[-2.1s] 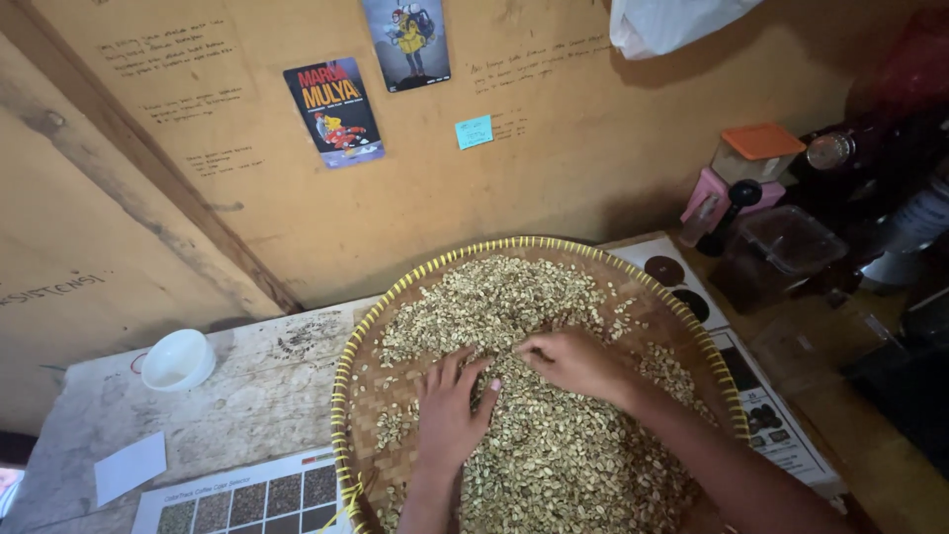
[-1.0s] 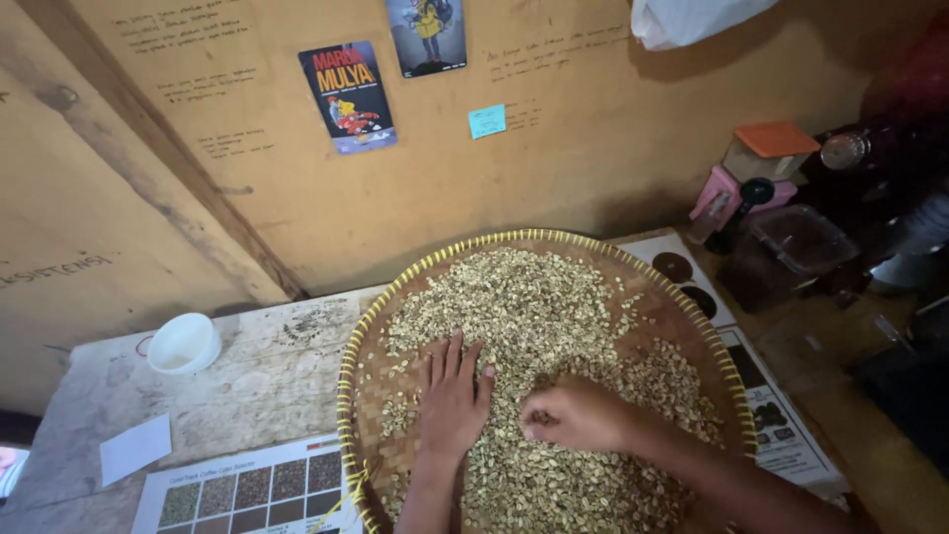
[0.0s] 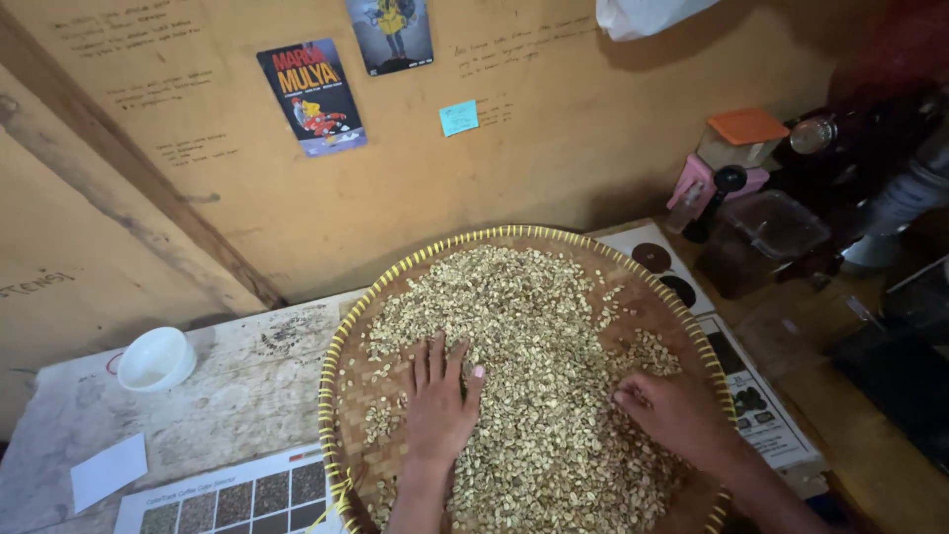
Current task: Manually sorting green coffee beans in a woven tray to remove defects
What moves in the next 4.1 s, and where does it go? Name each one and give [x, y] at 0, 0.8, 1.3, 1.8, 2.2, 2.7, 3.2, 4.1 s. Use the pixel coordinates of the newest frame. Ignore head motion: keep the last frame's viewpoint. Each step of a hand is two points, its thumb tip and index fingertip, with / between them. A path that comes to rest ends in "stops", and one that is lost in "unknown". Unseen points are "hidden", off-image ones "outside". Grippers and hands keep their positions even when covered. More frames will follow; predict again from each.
left hand: [481, 369]/[467, 340] [465, 365]/[454, 342] [461, 356]/[445, 329] [456, 358]/[458, 339] [459, 355]/[455, 345] [460, 357]/[457, 344] [459, 358]/[456, 344] [475, 363]/[476, 347]
right hand: [616, 395]/[626, 400] [514, 293]/[516, 288] [478, 326]/[476, 328] [465, 354]/[460, 355] [453, 285]/[440, 287] [441, 282]/[437, 290] [435, 280]/[433, 285] [673, 331]/[663, 342]

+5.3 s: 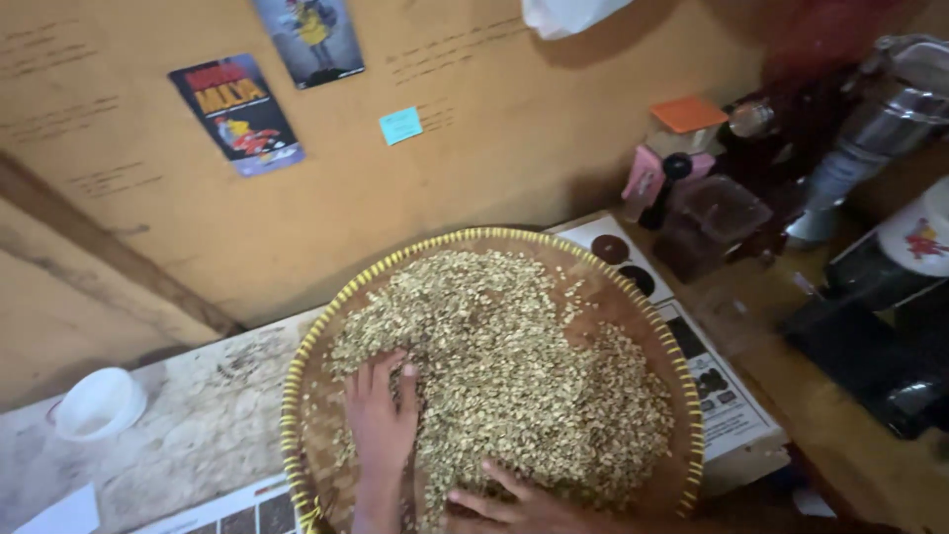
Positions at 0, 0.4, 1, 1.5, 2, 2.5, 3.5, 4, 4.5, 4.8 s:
pile of green coffee beans: [501, 380] [492, 383] [496, 379] [496, 379] [497, 388] [497, 400] stops
left hand: [408, 370]/[402, 358] [379, 369]/[373, 355] [413, 375]/[385, 347] [456, 378]/[461, 373] [394, 372]/[399, 350] [392, 371]/[397, 349] [427, 372]/[425, 354] [427, 371]/[425, 353] [419, 370]/[421, 351] [418, 369]/[422, 351]
right hand: outside [492, 425]/[450, 403] [466, 437]/[434, 408] [491, 355]/[489, 334] [488, 326]/[481, 297] [461, 376]/[437, 353] [496, 416]/[489, 413] [523, 378]/[521, 389] [480, 419]/[487, 438] [465, 421]/[467, 431]

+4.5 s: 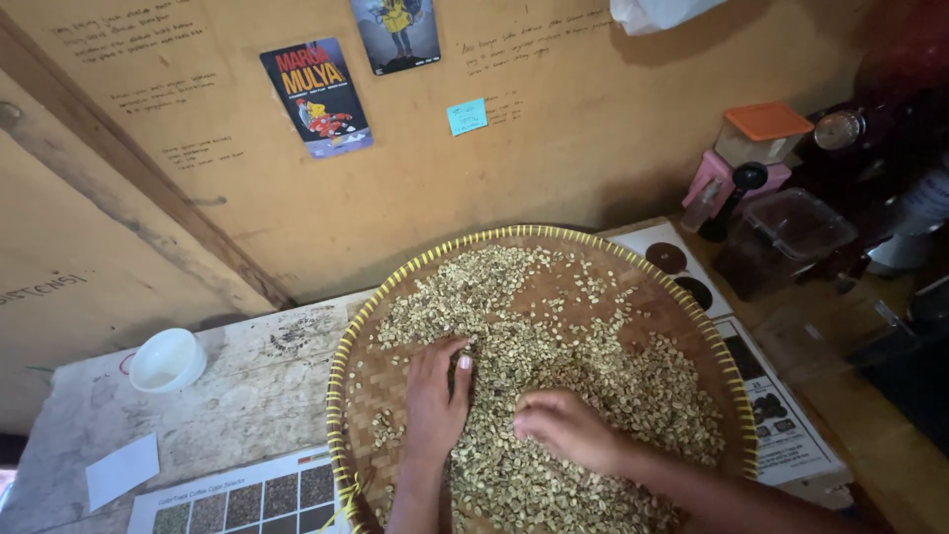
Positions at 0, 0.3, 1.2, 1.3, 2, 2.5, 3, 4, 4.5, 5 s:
left hand: [464, 360]/[467, 342] [464, 360]/[467, 342] [464, 359]/[463, 342] [463, 359]/[462, 340] [474, 364]/[465, 343] [477, 367]/[468, 344] [475, 367]/[466, 345] [459, 359]/[447, 334] stops
right hand: [521, 415]/[527, 435] [505, 415]/[507, 426] [517, 381]/[517, 391] [527, 384]/[527, 396] [527, 415]/[532, 426] [499, 361]/[491, 363] [509, 370]/[506, 372] [480, 333]/[474, 335] [472, 339]/[472, 343] [454, 329]/[443, 337]

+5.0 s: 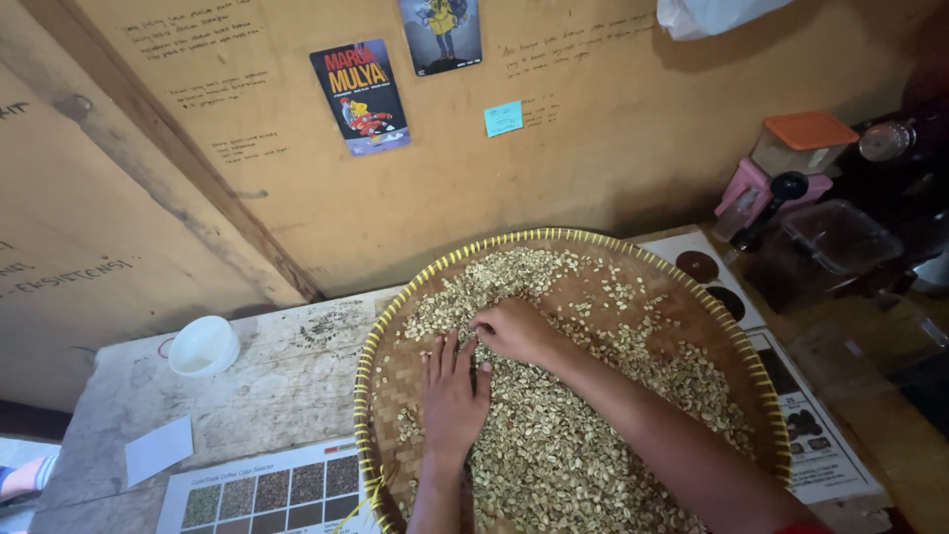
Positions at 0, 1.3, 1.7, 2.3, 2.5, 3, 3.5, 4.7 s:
left hand: [487, 363]/[475, 336] [522, 381]/[523, 370] [515, 386]/[513, 361] [515, 383]/[507, 367] [516, 383]/[510, 360] [514, 383]/[509, 363] [522, 379]/[521, 358] [487, 361]/[495, 344]
right hand: [481, 328]/[469, 336] [448, 316]/[433, 315] [420, 318]/[407, 322] [438, 312]/[413, 323] [441, 309]/[443, 330] [425, 318]/[415, 317] [595, 316]/[611, 338] unknown

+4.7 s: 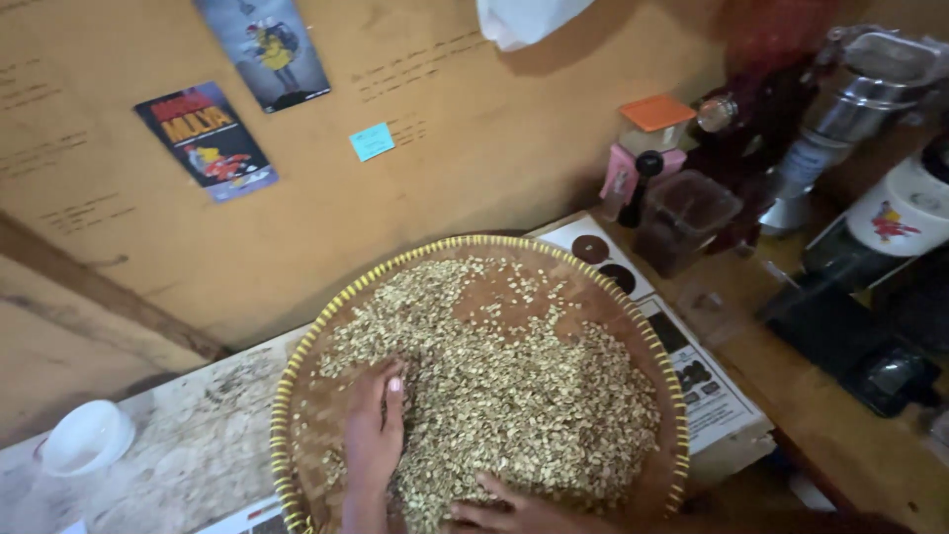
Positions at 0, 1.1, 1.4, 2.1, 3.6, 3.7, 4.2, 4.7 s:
pile of green coffee beans: hidden [487, 389] [488, 389] [489, 395] [474, 401] [465, 404] [465, 418] [476, 421]
left hand: [394, 384]/[403, 364] [371, 380]/[357, 361] [415, 378]/[381, 353] [404, 379]/[408, 362] [386, 379]/[393, 354] [379, 382]/[386, 357] [371, 381]/[380, 353] [399, 380]/[381, 353]

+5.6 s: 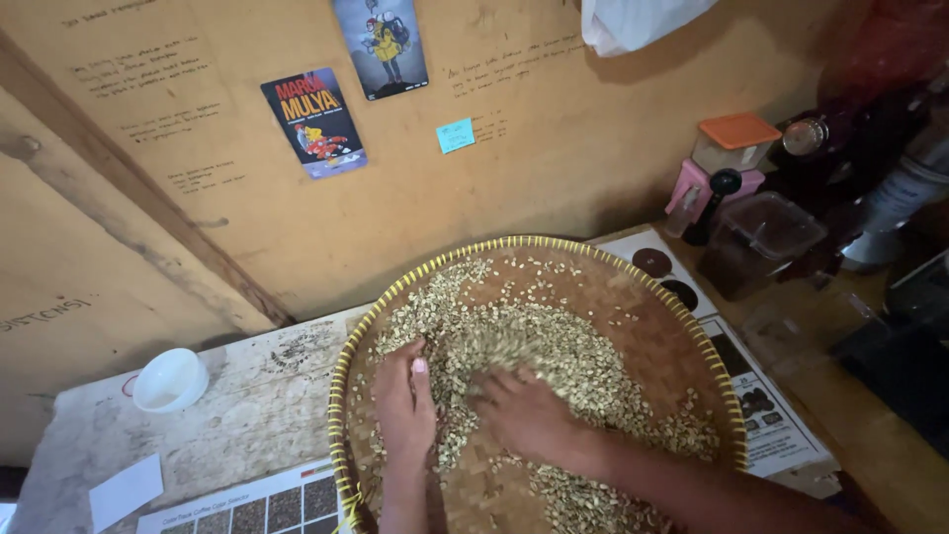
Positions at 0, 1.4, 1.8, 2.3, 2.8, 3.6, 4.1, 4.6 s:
left hand: [419, 362]/[422, 343] [476, 384]/[479, 364] [455, 365]/[452, 350] [452, 359]/[446, 340] [451, 358]/[447, 339] [485, 373]/[481, 350] [438, 369]/[454, 350] [452, 370]/[458, 355]
right hand: [491, 435]/[465, 400] [557, 364]/[544, 351] [520, 370]/[515, 334] [503, 349]/[495, 319] [506, 333]/[494, 324] [544, 417]/[527, 416] outside/[461, 510] [537, 431]/[513, 426]

